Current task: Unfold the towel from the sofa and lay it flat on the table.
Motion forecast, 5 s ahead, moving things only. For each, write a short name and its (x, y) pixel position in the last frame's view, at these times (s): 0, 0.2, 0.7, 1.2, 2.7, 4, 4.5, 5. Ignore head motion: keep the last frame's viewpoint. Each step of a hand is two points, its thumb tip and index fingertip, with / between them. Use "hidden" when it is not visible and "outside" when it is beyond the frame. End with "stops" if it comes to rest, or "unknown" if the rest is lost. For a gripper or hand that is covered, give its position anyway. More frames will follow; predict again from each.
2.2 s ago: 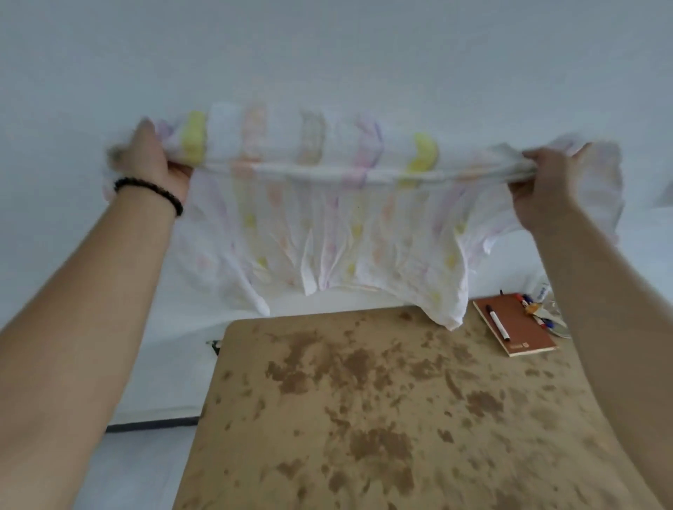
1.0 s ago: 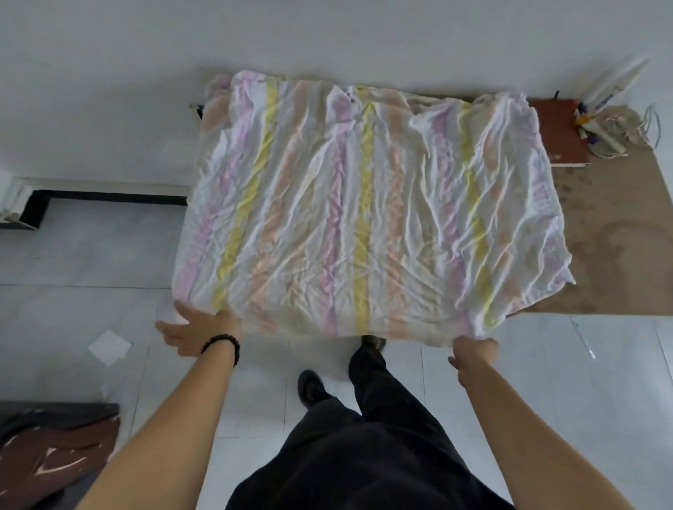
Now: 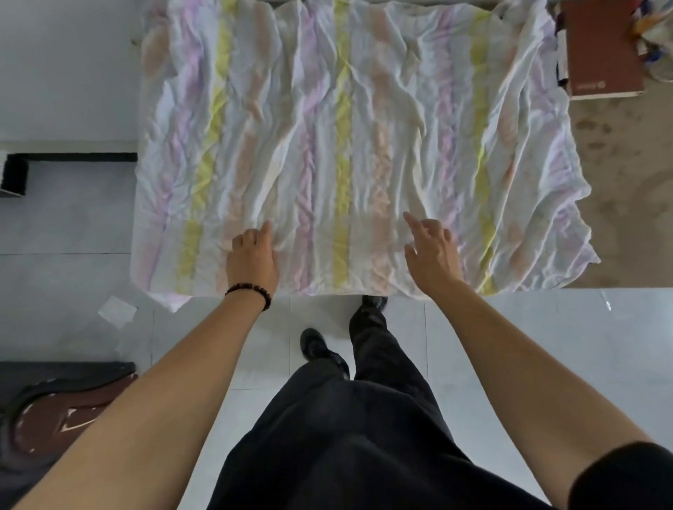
white towel with pastel stripes: (352, 152) (351, 153) (351, 160) (323, 142) (325, 144) (393, 147) (384, 126) (435, 135)
left hand: (267, 254)/(267, 230) (272, 265)/(270, 265) (235, 188)/(226, 182) (148, 17)/(149, 7) (313, 86)/(291, 61) (417, 49)/(407, 27) (417, 48)/(397, 22) (598, 217)/(567, 223)
right hand: (413, 247)/(408, 220) (409, 261)/(402, 255) (329, 172)/(326, 151) (268, 93)/(272, 55) (380, 74)/(420, 53) (531, 35)/(521, 15) (581, 25)/(589, 2) (590, 128)/(593, 145)

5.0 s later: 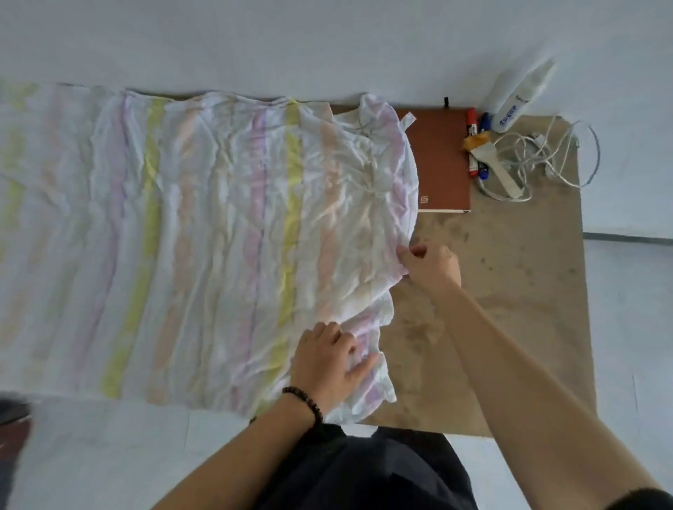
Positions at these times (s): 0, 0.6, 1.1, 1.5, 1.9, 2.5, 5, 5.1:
white towel with pastel stripes: (195, 252) (218, 292) (208, 326) (276, 251) (309, 223) (336, 228) (276, 331) (271, 344)
left hand: (376, 356)/(352, 354) (373, 470)/(369, 462) (414, 428)/(392, 416) (430, 384)/(429, 382) (449, 397)/(437, 389) (473, 403)/(465, 406) (456, 496)/(459, 485) (454, 506)/(455, 492)
right hand: (402, 246)/(406, 264) (448, 290)/(451, 288) (455, 309)/(442, 292) (428, 170)/(427, 153) (423, 134)/(409, 135) (412, 164)/(420, 167) (446, 261)/(445, 255) (428, 266)/(438, 252)

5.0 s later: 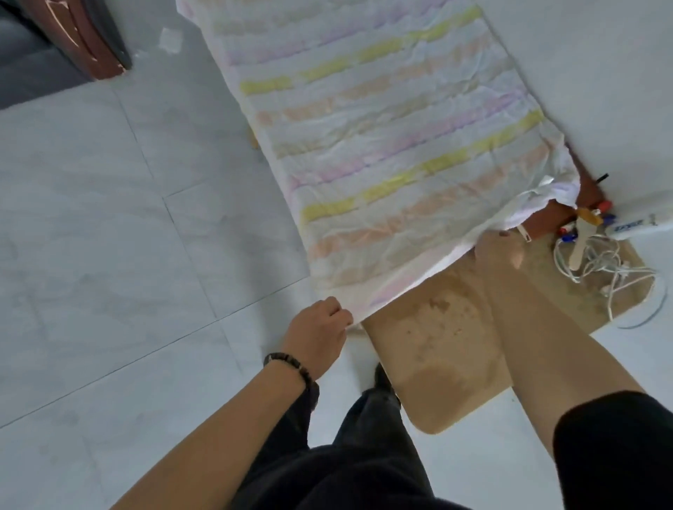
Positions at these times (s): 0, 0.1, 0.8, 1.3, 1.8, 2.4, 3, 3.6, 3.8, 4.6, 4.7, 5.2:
white towel with pastel stripes: (373, 126) (370, 126) (370, 108) (358, 71) (335, 63) (333, 65) (329, 79) (326, 82) (326, 82) (328, 95) (331, 94) (338, 68)
left hand: (334, 330)/(343, 327) (329, 327)/(337, 325) (332, 307)/(329, 310) (292, 187)/(288, 187) (210, 44)/(209, 49) (201, 16)/(208, 5) outside outside outside outside outside (384, 20)/outside
right hand: (489, 237)/(488, 241) (480, 220)/(489, 231) unknown

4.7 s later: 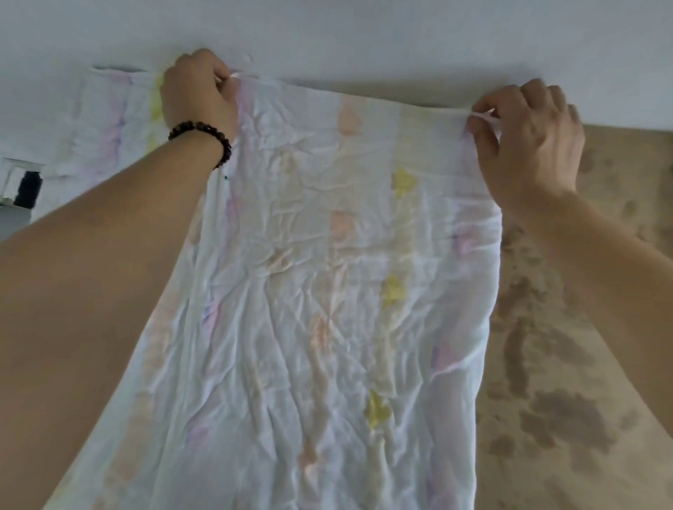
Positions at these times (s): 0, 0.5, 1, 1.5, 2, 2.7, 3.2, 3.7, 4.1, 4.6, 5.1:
white towel with pastel stripes: (284, 294) (273, 295) (273, 291) (252, 300) (251, 341) (263, 297) (263, 297) (263, 297) (231, 296) (26, 337) (54, 354)
left hand: (223, 74)/(221, 73) (295, 270)/(269, 222) (275, 287)/(250, 236) outside/(185, 454) outside/(168, 498) outside (45, 433)/(32, 379) (6, 299)/(30, 292) (84, 300)/(99, 312) outside outside
right hand: (484, 114)/(491, 106) (353, 263)/(374, 207) (363, 288)/(391, 242) outside/(366, 493) outside outside (46, 323)/(52, 274) (13, 260)/(33, 228) (17, 258)/(35, 230) outside outside

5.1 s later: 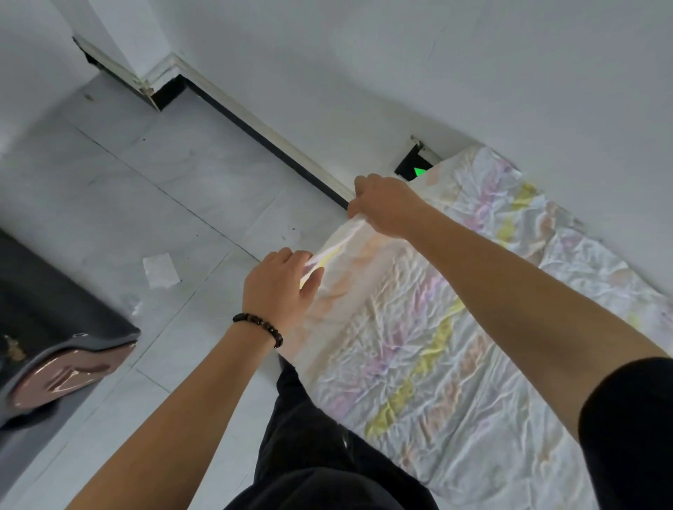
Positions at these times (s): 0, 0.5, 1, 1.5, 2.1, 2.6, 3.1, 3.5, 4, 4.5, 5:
white towel with pastel stripes: (473, 342) (495, 366) (544, 406) (521, 373) (505, 360) (489, 357) (492, 347) (497, 336) (479, 361) (472, 369) (476, 372)
left hand: (315, 267)/(305, 259) (387, 315)/(368, 318) outside outside/(576, 499) outside (618, 424)/(616, 422) (638, 432)/(640, 435) (585, 457)/(583, 441) (556, 344)/(554, 328) (549, 247)/(554, 224) (619, 228)/(609, 215)
right hand: (372, 207)/(349, 210) (467, 252)/(444, 239) outside (626, 489)/(639, 470) outside outside outside outside (610, 414)/(595, 391) (624, 336)/(607, 332) outside

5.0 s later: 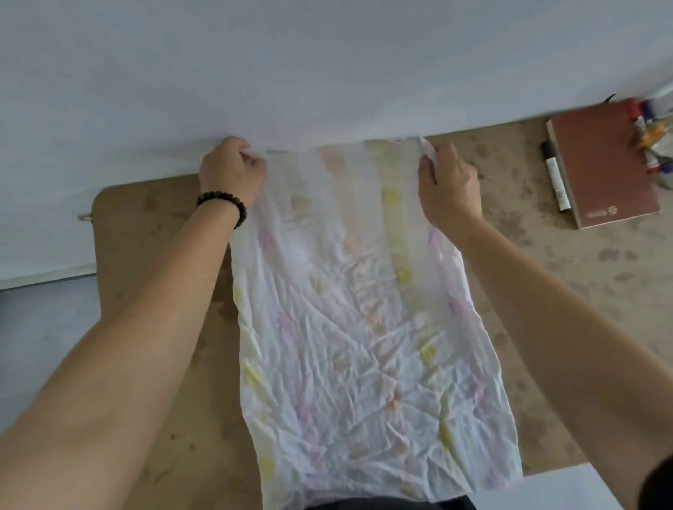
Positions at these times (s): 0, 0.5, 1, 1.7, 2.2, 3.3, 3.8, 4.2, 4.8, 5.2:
white towel with pastel stripes: (363, 321) (360, 322) (359, 312) (327, 261) (327, 261) (342, 291) (341, 294) (353, 312) (365, 302) (349, 269)
left hand: (251, 156)/(245, 144) (310, 225)/(280, 193) (297, 212)/(263, 180) (335, 444)/(302, 411) (335, 448)/(298, 416) (325, 496)/(292, 480) outside/(314, 492) outside outside outside
right hand: (430, 159)/(431, 165) (389, 189)/(387, 167) (367, 186)/(396, 147) (415, 412)/(425, 372) (417, 423)/(432, 378) (464, 461)/(466, 460) (428, 464)/(438, 430) outside outside outside

